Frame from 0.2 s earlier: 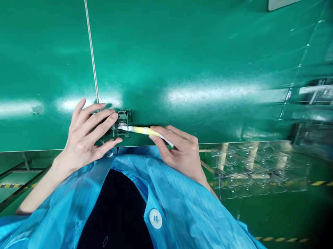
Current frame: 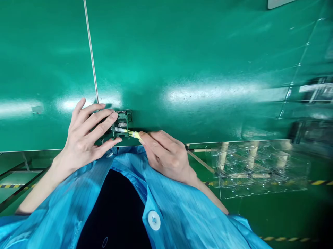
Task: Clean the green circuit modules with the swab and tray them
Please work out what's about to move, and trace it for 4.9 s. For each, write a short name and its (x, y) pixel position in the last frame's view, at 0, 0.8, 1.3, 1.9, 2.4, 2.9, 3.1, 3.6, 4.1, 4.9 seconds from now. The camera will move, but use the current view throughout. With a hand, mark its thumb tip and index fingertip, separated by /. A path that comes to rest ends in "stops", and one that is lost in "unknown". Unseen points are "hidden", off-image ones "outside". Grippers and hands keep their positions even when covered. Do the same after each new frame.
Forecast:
white swab with yellow tape: (136, 135) (137, 136) (179, 126) (139, 142) (124, 140) (121, 140) (118, 139) (119, 136) (187, 101) (186, 97)
green circuit module: (103, 129) (103, 129) (103, 129) (96, 125) (98, 122) (97, 121) (96, 121) (92, 120) (88, 120) (95, 132)
green circuit module: (122, 123) (122, 123) (122, 123) (122, 123) (122, 123) (122, 123) (122, 123) (122, 123) (122, 123) (117, 131)
left hand: (119, 136)/(121, 114) (119, 136)/(120, 114) (109, 150)/(86, 106) (99, 140)/(84, 110) (97, 150)/(86, 108) (96, 152)/(88, 108) (96, 149)/(89, 108) (94, 147)/(88, 108) (90, 147)/(81, 106) (103, 150)/(88, 118)
right hand: (147, 136)/(139, 134) (148, 142)/(140, 140) (181, 128)/(181, 123) (146, 146)/(141, 141) (136, 142)/(126, 141) (128, 143)/(120, 138) (121, 142)/(116, 135) (129, 141)/(116, 134) (183, 122)/(168, 105) (120, 142)/(113, 119)

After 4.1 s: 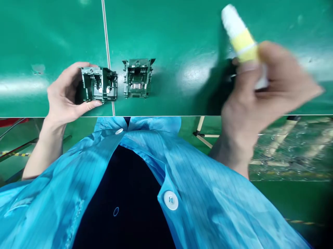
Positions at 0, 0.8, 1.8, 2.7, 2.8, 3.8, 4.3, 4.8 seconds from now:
green circuit module: (99, 84) (108, 99) (111, 110) (106, 113) (105, 113) (107, 115) (99, 95) (91, 74)
green circuit module: (138, 77) (134, 97) (138, 108) (128, 118) (126, 120) (141, 113) (163, 76) (196, 37)
left hand: (102, 116)/(90, 63) (117, 121)/(100, 74) (118, 129)/(99, 83) (111, 133)/(103, 91) (112, 135)/(103, 92) (113, 135)/(103, 89) unknown
right hand: (232, 81)/(210, 58) (136, 110)/(131, 76) (137, 125)/(137, 76) (123, 132)/(126, 82) (121, 134)/(124, 83) (134, 136)/(143, 87) (157, 113)/(142, 109) unknown

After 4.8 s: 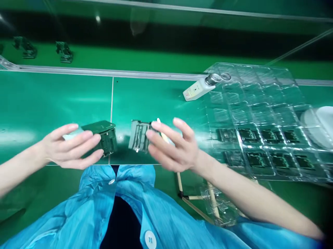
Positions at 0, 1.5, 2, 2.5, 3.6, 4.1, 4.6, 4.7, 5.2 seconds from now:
green circuit module: (101, 138) (329, 124) hidden hidden hidden hidden hidden hidden hidden
green circuit module: (142, 136) outside outside hidden hidden hidden hidden hidden hidden
green circuit module: hidden hidden hidden hidden (52, 53) (49, 45) (125, 120) (119, 128) (109, 137)
green circuit module: hidden hidden hidden hidden (52, 47) (58, 39) (135, 121) (129, 130) (126, 137)
right hand: (140, 152)/(141, 147) (327, 124)/outside outside outside (50, 57)/(52, 42) (53, 49)/(49, 31) (129, 126)/(125, 115) (127, 131)/(124, 118) (126, 144)/(130, 130)

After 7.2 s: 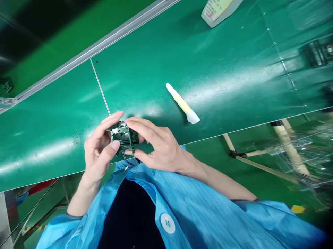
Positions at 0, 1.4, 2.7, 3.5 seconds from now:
white swab with yellow tape: (183, 104) (183, 104) (130, 162) (114, 166)
green circuit module: (118, 135) (106, 146) (81, 144) (85, 150)
green circuit module: (130, 136) (119, 148) (145, 97) (145, 97)
left hand: (117, 139)/(117, 121) (115, 158)/(104, 133) (99, 143)/(66, 153) (94, 138)/(61, 161)
right hand: (132, 143)/(123, 123) (121, 152)/(110, 138) (141, 155)/(132, 153) (119, 169)/(104, 161)

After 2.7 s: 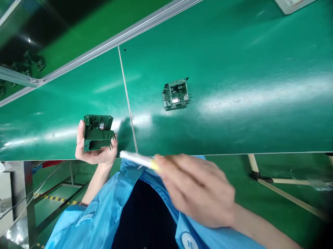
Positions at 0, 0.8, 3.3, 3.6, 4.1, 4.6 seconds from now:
white swab with yellow tape: (155, 165) (134, 164) (239, 101) (211, 96) stops
green circuit module: (99, 133) (101, 140) (105, 138) (126, 132) (130, 132) (127, 144)
green circuit module: (176, 95) (176, 95) (176, 95) (176, 95) (167, 119) (152, 140)
left hand: (117, 136)/(84, 139) (112, 130)/(79, 146) (119, 148)/(88, 138) (135, 142)/(118, 125) (135, 143)/(125, 122) (136, 153)/(122, 124)
right hand: (166, 159)/(157, 155) (138, 168)/(122, 156) (217, 118)/(225, 89) (190, 118)/(220, 65) (163, 130)/(165, 96) (149, 159)/(147, 117)

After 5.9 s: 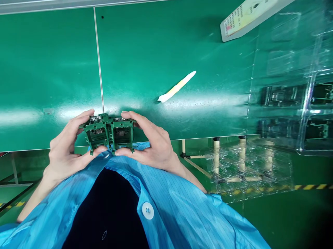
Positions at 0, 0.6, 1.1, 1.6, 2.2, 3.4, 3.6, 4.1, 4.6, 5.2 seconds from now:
white swab with yellow tape: (177, 87) (177, 87) (177, 87) (177, 87) (183, 119) (140, 124) (153, 120) (143, 125) (175, 107) (188, 78)
green circuit module: (97, 133) (97, 135) (99, 127) (104, 122) hidden hidden hidden hidden hidden (102, 125)
green circuit module: (122, 134) (121, 135) (124, 130) (127, 124) (127, 124) (127, 124) (127, 124) (127, 124) (127, 124) (120, 125)
left hand: (106, 147)/(91, 114) (105, 148)/(92, 117) (105, 139)/(94, 112) (112, 138)/(105, 108) (123, 134)/(125, 110) (123, 135)/(125, 113) (123, 135)/(125, 113) (122, 136)/(127, 111) (121, 142)/(123, 107) (105, 136)/(97, 112)
right hand: (113, 154)/(123, 109) (113, 155)/(120, 111) (116, 146)/(122, 109) (161, 95)/(174, 78) (181, 125)/(180, 114) (152, 125)/(141, 125) (161, 124)/(151, 123) (151, 128)/(141, 126) (177, 117)/(172, 108) (123, 133)/(118, 108)

